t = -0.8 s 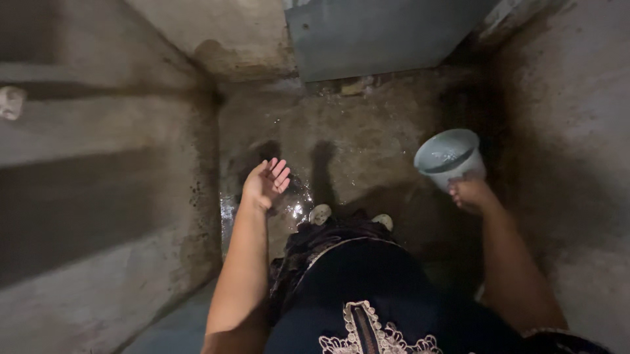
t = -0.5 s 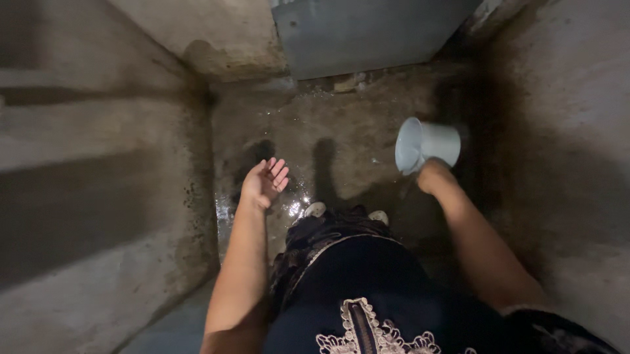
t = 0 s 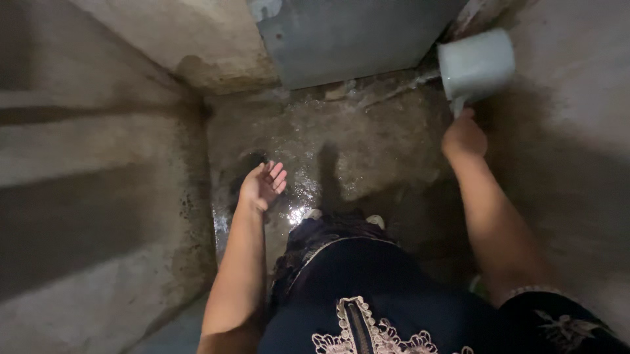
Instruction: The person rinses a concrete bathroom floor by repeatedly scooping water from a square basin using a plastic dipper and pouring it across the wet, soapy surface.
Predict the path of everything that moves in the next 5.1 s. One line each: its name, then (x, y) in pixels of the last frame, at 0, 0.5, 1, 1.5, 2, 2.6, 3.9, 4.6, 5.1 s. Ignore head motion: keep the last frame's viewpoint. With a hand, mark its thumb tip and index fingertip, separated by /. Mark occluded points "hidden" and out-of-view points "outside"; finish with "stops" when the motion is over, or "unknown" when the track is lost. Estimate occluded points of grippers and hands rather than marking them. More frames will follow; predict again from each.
pale gray plastic dipper: (475, 67) (507, 189) (560, 274) outside outside outside outside hidden hidden
green bowl with blue brush and soap: hidden hidden (420, 320) (420, 320) (420, 320) (420, 320) (420, 320) (420, 320) (421, 290)
left hand: (262, 164)/(273, 163) (329, 144)/(339, 145) (404, 143)/(412, 150) (450, 227)/(450, 238) (424, 320)/(420, 327) (386, 334)/(384, 338) (435, 222)/(432, 229) (427, 214)/(421, 219) (432, 227)/(425, 231)
right hand: (456, 126)/(468, 116) (513, 204)/(508, 210) (548, 288)/(535, 295) outside outside outside (420, 277)/(423, 275) (406, 279)/(403, 273) (401, 278)/(402, 275)

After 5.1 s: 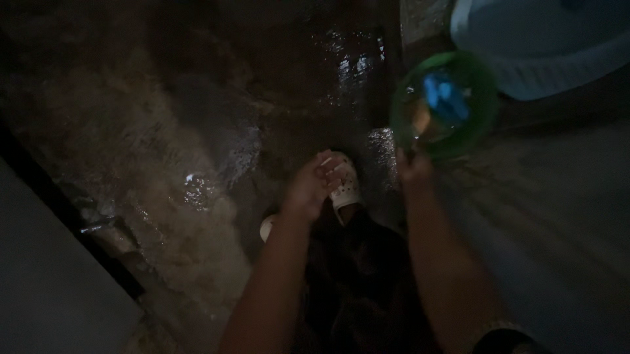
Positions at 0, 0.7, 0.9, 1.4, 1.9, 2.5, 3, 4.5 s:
green bowl with blue brush and soap: (444, 105) (323, 194) (315, 172) (373, 131) (434, 116) (460, 91) (526, 150) outside
gray bucket with yellow cloth: outside outside outside outside (461, 142) (528, 249) (576, 337) hidden
left hand: (318, 156)/(329, 154) (301, 229)/(290, 213) (296, 220)/(281, 202) (321, 196)/(305, 176) (342, 189)/(318, 164) (346, 150)/(338, 126) (391, 181)/(383, 157) outside
right hand: (419, 140)/(413, 138) (364, 208)/(358, 195) (378, 174)/(365, 172) (508, 87)/(492, 90) (447, 219)/(433, 212) (477, 209)/(489, 189) (493, 339)/(520, 303) (617, 137)/(612, 126)

